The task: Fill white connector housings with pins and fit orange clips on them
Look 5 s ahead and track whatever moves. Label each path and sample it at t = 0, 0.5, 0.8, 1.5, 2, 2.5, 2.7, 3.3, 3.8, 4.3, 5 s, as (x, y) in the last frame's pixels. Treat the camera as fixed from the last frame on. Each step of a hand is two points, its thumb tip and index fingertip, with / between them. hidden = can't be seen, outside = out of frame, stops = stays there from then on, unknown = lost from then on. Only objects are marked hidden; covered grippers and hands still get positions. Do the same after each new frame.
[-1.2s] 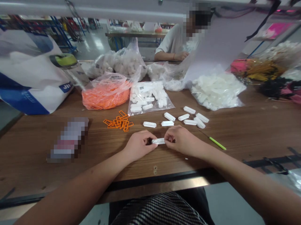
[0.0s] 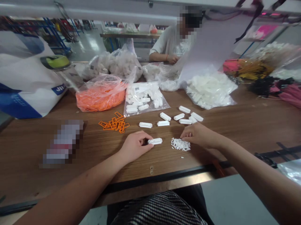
right hand: (184, 138)/(182, 141) (185, 132)/(186, 136) (187, 133)/(187, 136) (187, 133)/(186, 137) (187, 133)/(187, 137) (171, 137)/(171, 141) (161, 140)/(162, 143) (161, 140)/(163, 144) (164, 142)/(161, 143) (162, 143)/(161, 146) (158, 145)/(161, 148)

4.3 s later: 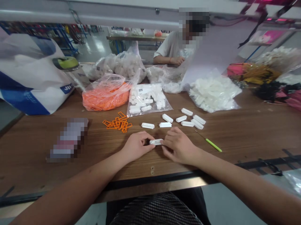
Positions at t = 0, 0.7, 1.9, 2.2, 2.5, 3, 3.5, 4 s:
right hand: (163, 144)/(163, 147) (159, 145)/(162, 148) (159, 143)/(160, 145) (163, 144)/(159, 144) (159, 144)/(161, 147) (160, 144)/(155, 143) (157, 145)/(157, 148) (159, 145)/(154, 144)

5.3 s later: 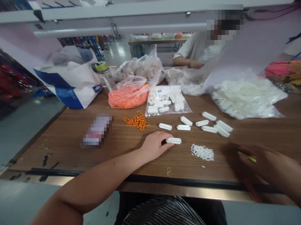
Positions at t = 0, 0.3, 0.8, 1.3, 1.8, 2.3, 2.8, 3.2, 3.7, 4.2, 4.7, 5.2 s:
white connector housing: (174, 141) (174, 141) (171, 136) (171, 136) (168, 137) (171, 141) stops
green-handled pick tool: (252, 159) (243, 154) (223, 141) (199, 125) (187, 130) (196, 130) (195, 132) (195, 134) (196, 132) (196, 133) (192, 137) (197, 133)
left hand: (174, 144)/(174, 139) (175, 144)/(177, 138) (174, 141)/(174, 134) (174, 139)/(175, 135) (176, 139)/(177, 135) (177, 143)/(178, 143) stops

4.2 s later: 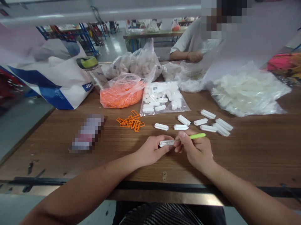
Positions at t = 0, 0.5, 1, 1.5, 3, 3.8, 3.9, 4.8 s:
green-handled pick tool: (193, 137) (189, 141) (194, 137) (192, 145) (196, 134) (192, 138) (192, 138) (194, 142)
left hand: (173, 146)/(176, 144) (172, 146)/(176, 144) (173, 146)/(176, 143) (174, 147)/(176, 144) (175, 155)/(173, 142) (169, 152)/(168, 146) stops
right hand: (179, 133)/(176, 144) (175, 138)/(173, 148) (181, 133)/(177, 144) (178, 141)/(177, 153) (183, 132)/(181, 136) (179, 137)/(177, 144) (179, 137)/(177, 144) (179, 140)/(178, 148)

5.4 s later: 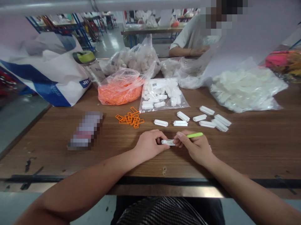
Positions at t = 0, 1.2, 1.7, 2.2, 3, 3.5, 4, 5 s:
green-handled pick tool: (190, 136) (193, 139) (191, 137) (196, 139) (191, 138) (189, 142) (196, 138) (189, 144)
right hand: (177, 133)/(175, 141) (179, 136)/(176, 144) (178, 134)/(176, 142) (181, 137)/(178, 145) (178, 135)/(175, 144) (176, 140)/(174, 148) (182, 135)/(178, 142) (177, 141)/(177, 150)

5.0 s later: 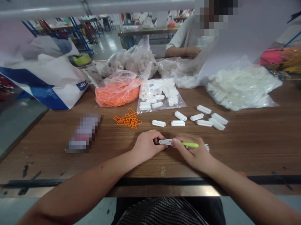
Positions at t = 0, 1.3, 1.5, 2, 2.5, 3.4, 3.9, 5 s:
green-handled pick tool: (186, 144) (191, 134) (188, 138) (191, 139) (188, 135) (191, 137) (187, 142) (190, 138)
right hand: (174, 141)/(174, 150) (177, 132)/(176, 140) (176, 136)/(175, 144) (178, 136)/(175, 144) (175, 133)/(173, 142) (178, 134)/(175, 143) (176, 139)/(176, 149) (178, 135)/(176, 143)

